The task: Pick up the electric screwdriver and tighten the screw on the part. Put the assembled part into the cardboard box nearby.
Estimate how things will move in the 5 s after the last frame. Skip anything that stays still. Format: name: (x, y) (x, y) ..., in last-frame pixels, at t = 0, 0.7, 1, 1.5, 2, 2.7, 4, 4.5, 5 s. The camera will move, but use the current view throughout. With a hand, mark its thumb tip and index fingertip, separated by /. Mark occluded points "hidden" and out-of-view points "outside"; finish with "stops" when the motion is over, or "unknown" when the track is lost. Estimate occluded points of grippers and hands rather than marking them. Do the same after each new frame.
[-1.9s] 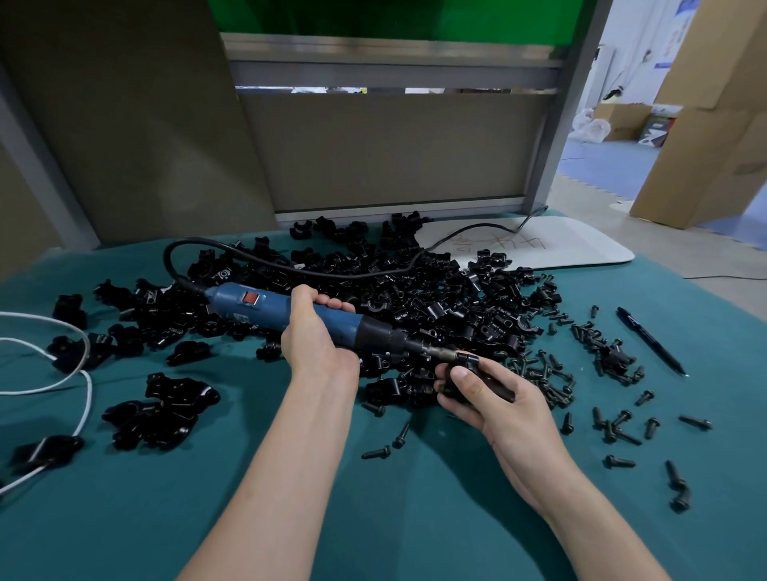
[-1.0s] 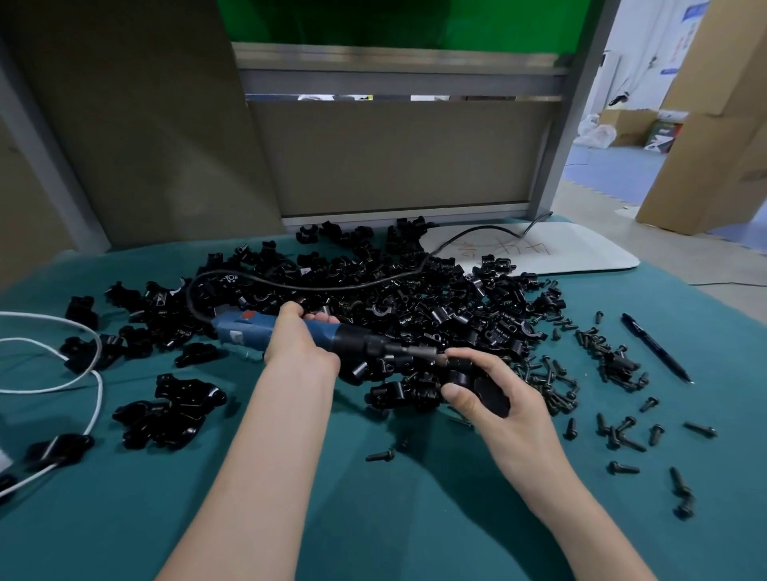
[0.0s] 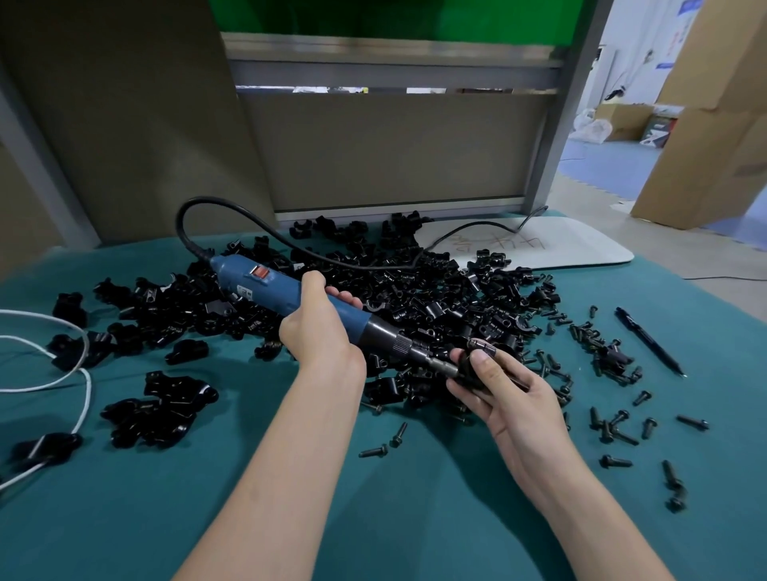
blue electric screwdriver: (324, 309) (327, 309) (327, 311) (328, 321) (321, 346) (308, 370) (303, 394) stops
assembled black clamp: (483, 368) (483, 369) (483, 370) (484, 369) (478, 382) (570, 460) hidden hidden hidden
left hand: (332, 281)/(330, 295) (336, 281)/(335, 296) (336, 285)/(337, 298) (337, 297)/(334, 307) (315, 309)/(319, 321) (306, 354)/(302, 348) (465, 488)/(479, 444) (408, 370)/(411, 359) (382, 352)/(396, 348)
right hand: (479, 357)/(462, 349) (477, 358)/(462, 352) (477, 359)/(461, 352) (474, 358)/(461, 353) (457, 375)/(454, 347) (581, 431)/(553, 432) (524, 422)/(518, 380) (463, 293)/(463, 270) (425, 272)/(435, 252)

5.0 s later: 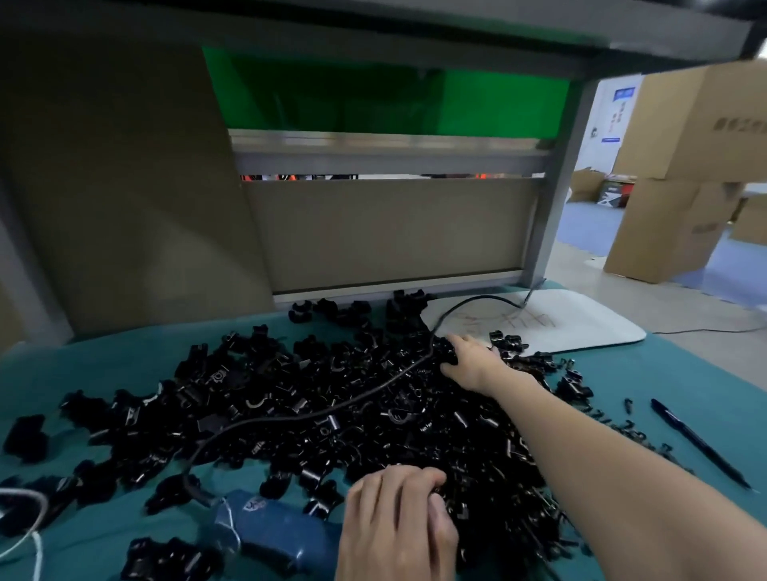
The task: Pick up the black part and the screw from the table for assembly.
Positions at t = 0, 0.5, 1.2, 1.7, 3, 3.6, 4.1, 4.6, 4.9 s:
black clamp body: hidden hidden (572, 387) (583, 429) (629, 562) outside outside stops
left hand: (428, 501)/(440, 488) (427, 497)/(443, 484) (425, 499)/(441, 480) (429, 501)/(444, 480) (487, 465)/(485, 456) outside outside outside outside
right hand: (442, 363)/(449, 338) (470, 360)/(463, 360) (567, 385)/(564, 369) (581, 432)/(565, 407) (626, 568)/(622, 527) outside/(530, 561) outside/(522, 563) outside outside

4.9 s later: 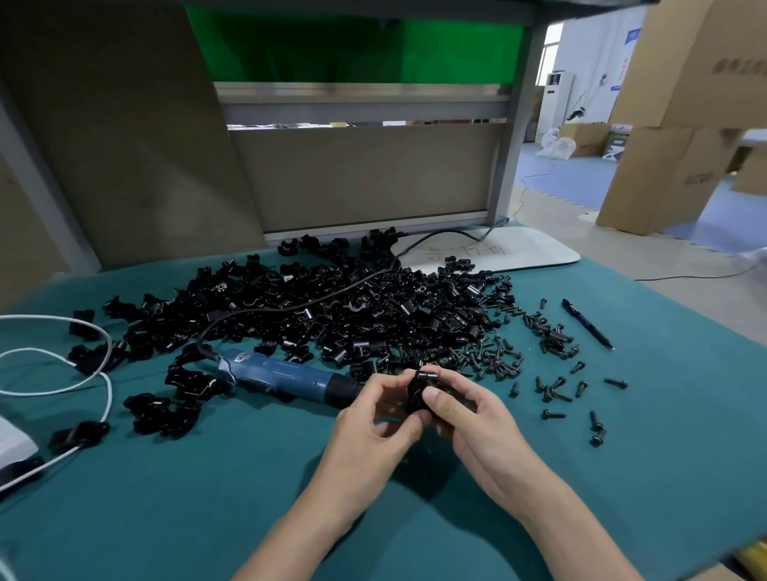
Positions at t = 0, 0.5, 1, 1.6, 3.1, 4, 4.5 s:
black clamp body: (440, 393) (476, 379) (543, 379) (505, 380) (455, 425) stops
small black clamp cap: (419, 389) (463, 383) (533, 374) (496, 374) (428, 421) stops
left hand: (430, 413)/(420, 377) (428, 381)/(428, 353) (475, 358)/(483, 341) (466, 338)/(473, 332) (410, 400)/(416, 419) (405, 396)/(417, 425) (409, 409)/(415, 423)
right hand: (421, 388)/(413, 366) (476, 370)/(459, 355) (556, 364)/(529, 361) (511, 365)/(485, 359) (426, 421)/(416, 400) stops

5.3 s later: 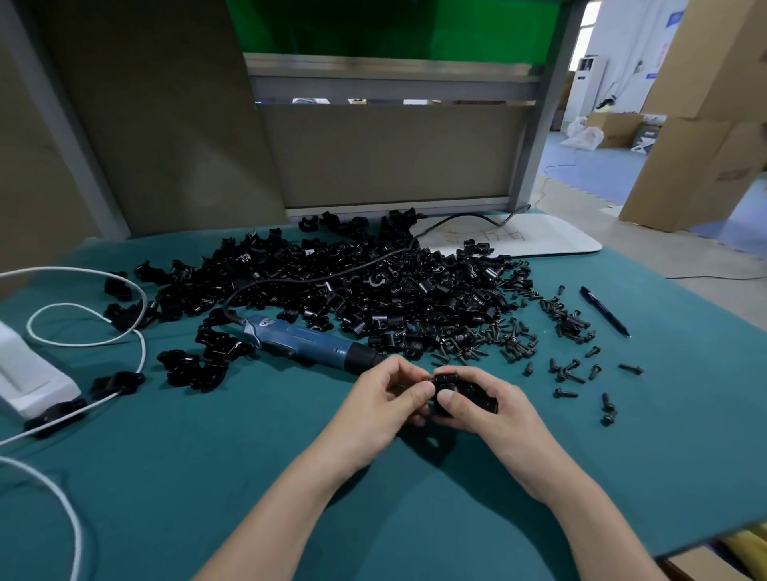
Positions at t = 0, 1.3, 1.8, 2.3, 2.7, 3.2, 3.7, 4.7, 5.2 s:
black clamp body: (471, 394) (475, 393) (475, 392) (477, 390) (493, 316) (502, 286) (509, 262) stops
small black clamp cap: (441, 391) (444, 390) (443, 388) (434, 389) (412, 361) (409, 357) (233, 350) (283, 370) (310, 381)
black clamp body: (224, 343) (224, 343) (224, 343) (224, 343) (224, 343) (224, 343) (307, 297) (349, 372) (343, 386)
left hand: (430, 386)/(429, 384) (428, 381)/(427, 387) (425, 370)/(429, 378) (420, 368)/(435, 378) (398, 356)/(411, 359) (393, 348)/(412, 347) (217, 347)/(248, 343) (277, 376)/(269, 384) (290, 367)/(296, 372)
right hand: (441, 391)/(431, 372) (450, 385)/(437, 369) (448, 386)/(438, 363) (445, 387)/(438, 363) (492, 296)/(486, 293) (507, 234)/(504, 235) (288, 295)/(281, 278) (343, 361)/(319, 366) (308, 382)/(301, 358)

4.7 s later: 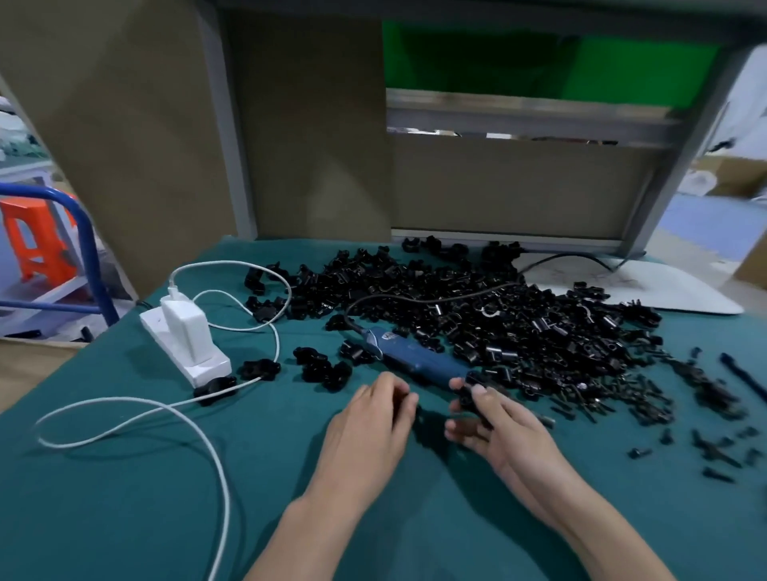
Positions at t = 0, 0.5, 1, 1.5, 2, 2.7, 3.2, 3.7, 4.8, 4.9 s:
small black clamp cap: (421, 388) (446, 403) (454, 408) (452, 411) (451, 414) (449, 415) (451, 416) (451, 416) (450, 430) (449, 429)
black clamp body: (472, 401) (470, 414) (479, 415) (478, 419) (476, 422) (474, 424) (474, 425) (476, 423) (476, 437) (476, 437)
left hand: (414, 393)/(403, 399) (429, 386)/(430, 392) (442, 396)/(436, 399) (442, 394)/(439, 406) (437, 391)/(436, 427) (439, 399)/(434, 423) (433, 395)/(439, 428) (435, 399)/(439, 410) (426, 384)/(419, 455) (419, 385)/(417, 455)
right hand: (477, 390)/(447, 390) (451, 405)/(438, 379) (452, 407)/(443, 389) (453, 414)/(441, 396) (443, 421)/(441, 401) (444, 425)/(440, 404) (443, 427)/(440, 405) (447, 422)/(438, 405) (435, 442)/(431, 411) (435, 440)/(432, 408)

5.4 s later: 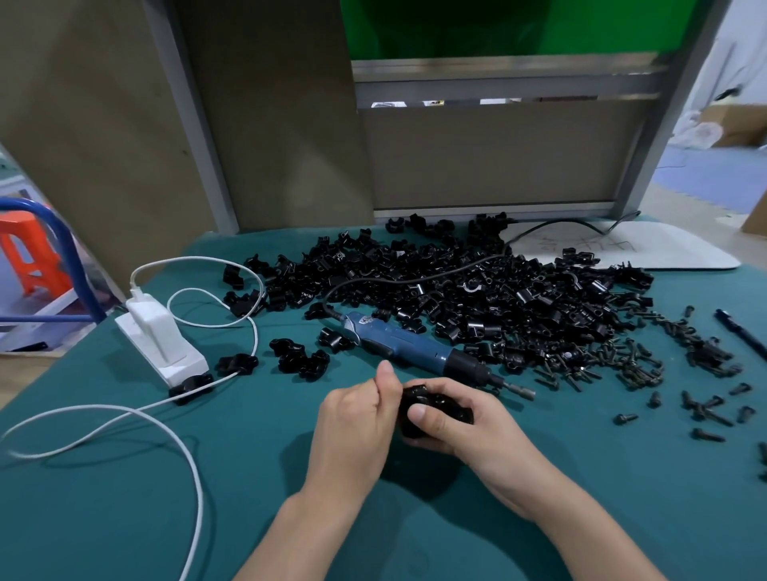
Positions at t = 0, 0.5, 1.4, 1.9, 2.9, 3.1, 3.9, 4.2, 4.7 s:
small black clamp cap: (413, 404) (428, 389) (422, 400) (427, 397) (427, 399) (428, 395) (429, 396) (435, 391) (647, 383)
black clamp body: (446, 407) (459, 396) (454, 405) (457, 404) (457, 403) (458, 401) (458, 401) (466, 398) (664, 380)
left hand: (391, 366)/(376, 421) (414, 383)/(419, 386) (397, 366)/(397, 425) (398, 367)/(399, 422) (409, 395)/(409, 392) (409, 379)/(410, 402) (407, 383)/(409, 413) (410, 379)/(422, 397) (555, 356)/(544, 353)
right hand: (408, 406)/(398, 388) (419, 396)/(417, 368) (412, 418)/(410, 384) (416, 414)/(414, 387) (421, 411)/(416, 384) (420, 409)/(416, 382) (420, 411)/(417, 385) (427, 400)/(425, 375) (674, 372)/(641, 359)

